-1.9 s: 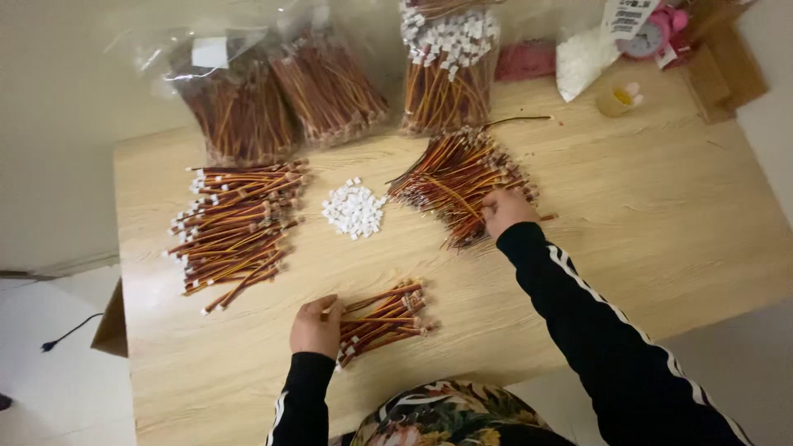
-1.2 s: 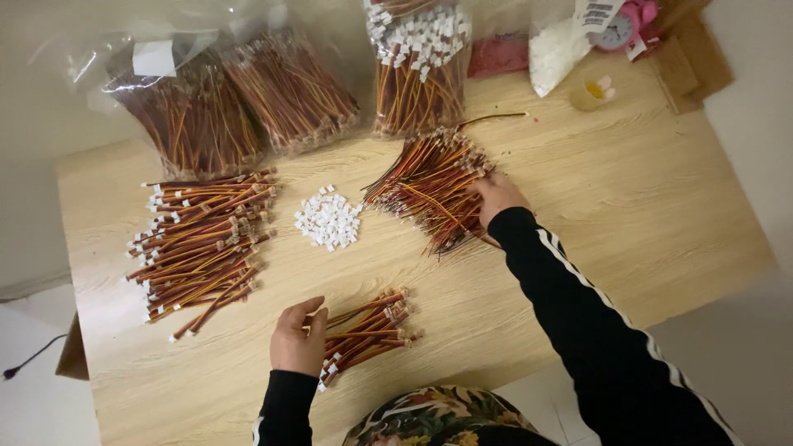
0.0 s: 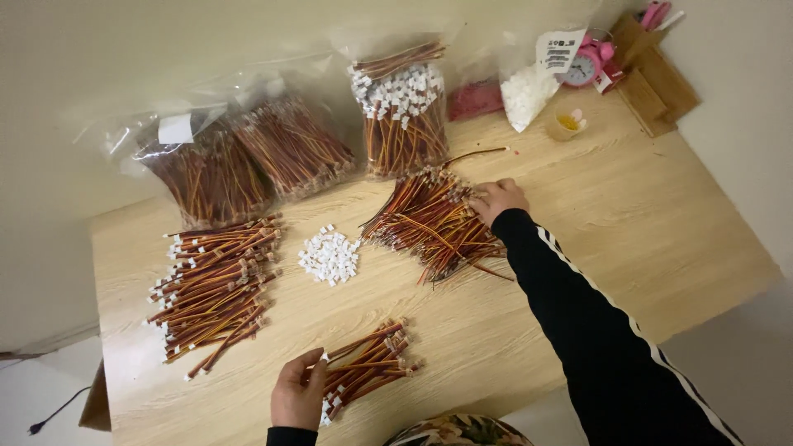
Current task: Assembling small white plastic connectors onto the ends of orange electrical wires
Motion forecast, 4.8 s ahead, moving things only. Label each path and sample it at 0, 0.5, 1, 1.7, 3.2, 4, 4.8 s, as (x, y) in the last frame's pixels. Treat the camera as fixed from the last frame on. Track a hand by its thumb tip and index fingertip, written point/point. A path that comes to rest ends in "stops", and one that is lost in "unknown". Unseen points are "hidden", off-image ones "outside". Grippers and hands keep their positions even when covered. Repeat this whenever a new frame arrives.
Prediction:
orange and red wire: hidden (442, 209) (445, 193) (387, 263) (359, 327) (354, 326) (375, 307)
left hand: (322, 363)/(322, 354) (316, 371)/(317, 360) (308, 361)/(308, 350) (409, 304)/(364, 279) (350, 334)/(353, 333) (347, 330)/(347, 323) (346, 314)/(340, 305)
right hand: (469, 200)/(476, 192) (455, 206)/(465, 199) (461, 183)/(466, 184) (408, 264)/(404, 261) (355, 330)/(359, 321) (359, 327)/(360, 331) (380, 315)/(380, 314)

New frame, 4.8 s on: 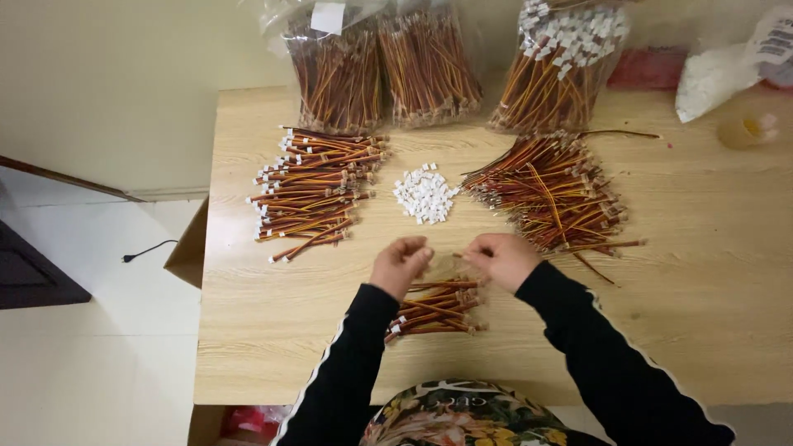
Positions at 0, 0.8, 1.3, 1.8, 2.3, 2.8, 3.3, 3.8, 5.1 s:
orange and red wire: (463, 256) (471, 241) (454, 256) (446, 282) stops
small white plastic connector: hidden (415, 230) (414, 239) (429, 273) stops
left hand: (431, 253)/(424, 243) (420, 236)/(413, 227) (417, 247)/(415, 236) (421, 274)/(428, 262) stops
right hand: (466, 266)/(466, 265) (475, 243)/(477, 249) (462, 258)/(464, 263) (455, 282)/(464, 288) (457, 282)/(466, 288) (454, 286)/(468, 293) (456, 285)/(471, 290) (454, 284)/(468, 288) (454, 283)/(461, 284)

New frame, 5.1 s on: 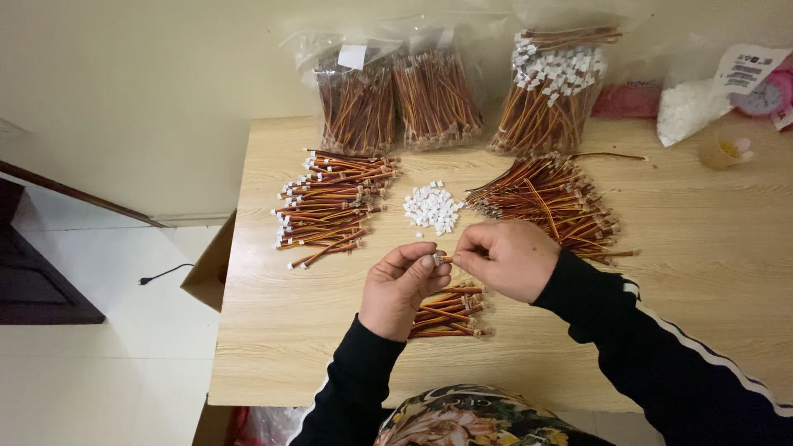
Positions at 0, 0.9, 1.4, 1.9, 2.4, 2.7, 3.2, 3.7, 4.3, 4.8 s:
orange and red wire: (451, 259) (451, 260) (452, 262) (451, 262) (450, 265) (450, 265) (446, 264) (445, 261) (445, 262) (443, 287)
small white plastic connector: (437, 259) (441, 260) (442, 261) (441, 261) (440, 263) (441, 261) (437, 261) (436, 259) (437, 260) (436, 288)
left hand: (431, 260)/(433, 250) (435, 264)/(437, 253) (436, 266)/(436, 253) (437, 265)/(442, 256) (435, 265)/(439, 257) (438, 266)/(443, 257) (432, 265)/(437, 256) (432, 262)/(436, 254) (433, 264)/(437, 256) (430, 291)/(433, 286)
right hand: (457, 259)/(464, 262) (457, 264)/(465, 265) (458, 263)/(466, 264) (457, 260)/(465, 266) (456, 264)/(465, 268) (453, 264)/(460, 267) (451, 262)/(457, 264) (453, 259)/(454, 262) (447, 261)/(450, 267) (443, 287)/(450, 292)

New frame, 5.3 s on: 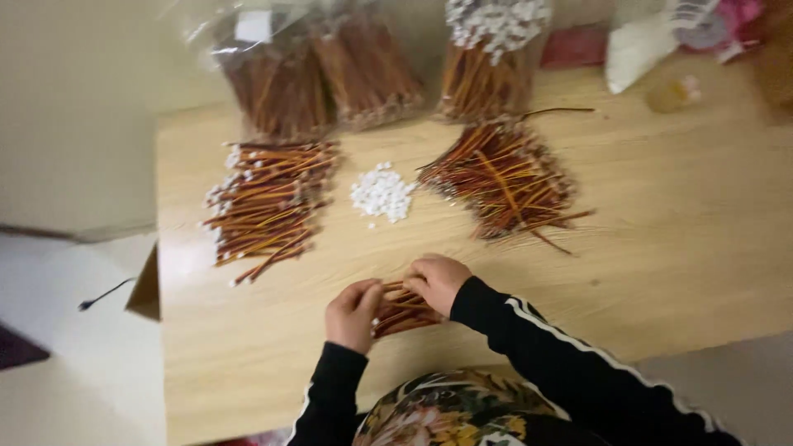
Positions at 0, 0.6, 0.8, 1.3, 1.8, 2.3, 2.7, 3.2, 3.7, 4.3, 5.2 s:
orange and red wire: hidden hidden hidden hidden (543, 161) (581, 95) (475, 183) (451, 210) (446, 230) (400, 276) (402, 278)
left hand: (382, 287)/(379, 282) (358, 291)/(354, 281) (355, 298)/(353, 287) (356, 298)/(355, 289) (353, 296)/(351, 284) (372, 261)/(362, 237) (479, 251)/(448, 180) (429, 261)/(441, 261) (376, 276)/(382, 280) (386, 285)/(391, 284) (400, 290)/(395, 280)
right hand: (407, 280)/(413, 283) (540, 198)/(536, 191) (549, 187)/(556, 173) (561, 178)/(548, 166) (561, 157)/(560, 154) (614, 92)/(614, 84) (490, 206)/(487, 182) (438, 245)/(442, 247) (520, 178)/(521, 194) (399, 276)/(409, 269) (410, 281)/(414, 284)

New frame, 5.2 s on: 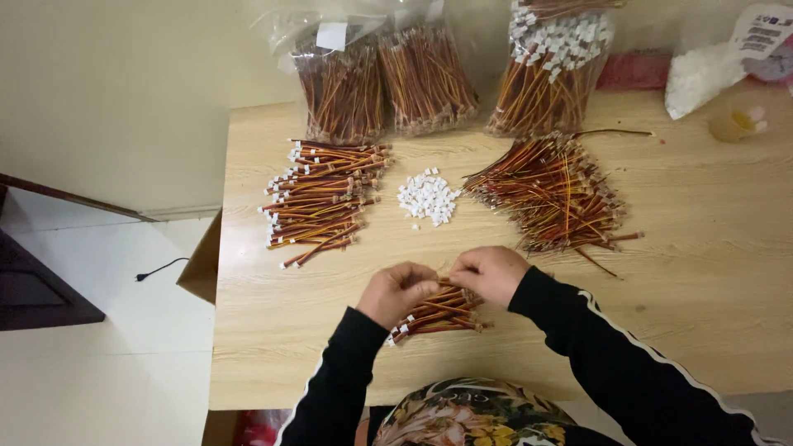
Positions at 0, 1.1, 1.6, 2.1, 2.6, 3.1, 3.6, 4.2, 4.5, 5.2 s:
orange and red wire: (446, 278) (468, 248) (457, 273) stops
small white plastic connector: (415, 227) (426, 230) (438, 268) (438, 277) stops
left hand: (443, 288)/(439, 279) (433, 232)/(425, 217) (426, 270)/(434, 257) (427, 281)/(433, 266) (426, 282)/(429, 267) (426, 278)/(429, 265) (426, 280)/(428, 268) (432, 283)/(431, 265) (434, 284)/(433, 266) (436, 282)/(437, 268)
right hand: (453, 280)/(457, 285) (474, 247)/(477, 251) (464, 281)/(471, 288) (463, 293)/(473, 303) (461, 289)/(472, 298) (457, 287)/(472, 294) (457, 291)/(471, 295) (458, 283)/(472, 285) stops

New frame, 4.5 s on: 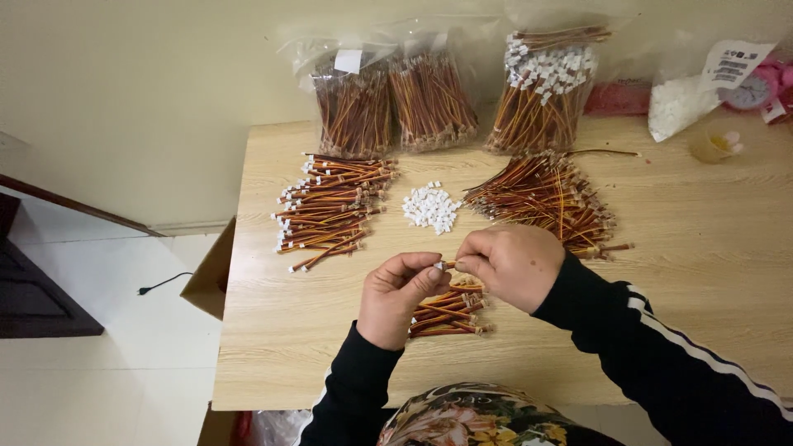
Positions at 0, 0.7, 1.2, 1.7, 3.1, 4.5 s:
orange and red wire: (452, 265) (453, 268) (453, 267) (453, 265) (440, 262) (442, 291)
small white plastic connector: (440, 265) (440, 266) (442, 267) (443, 265) (430, 260) (405, 291)
left hand: (437, 273)/(436, 258) (439, 272)/(440, 260) (438, 271)/(440, 260) (441, 269)/(443, 258) (425, 265)/(431, 255) (406, 293)/(403, 282)
right hand: (460, 264)/(471, 265) (460, 267)/(471, 269) (462, 267)/(471, 269) (460, 266)/(467, 268) (445, 263)/(451, 266) (600, 221)/(605, 210)

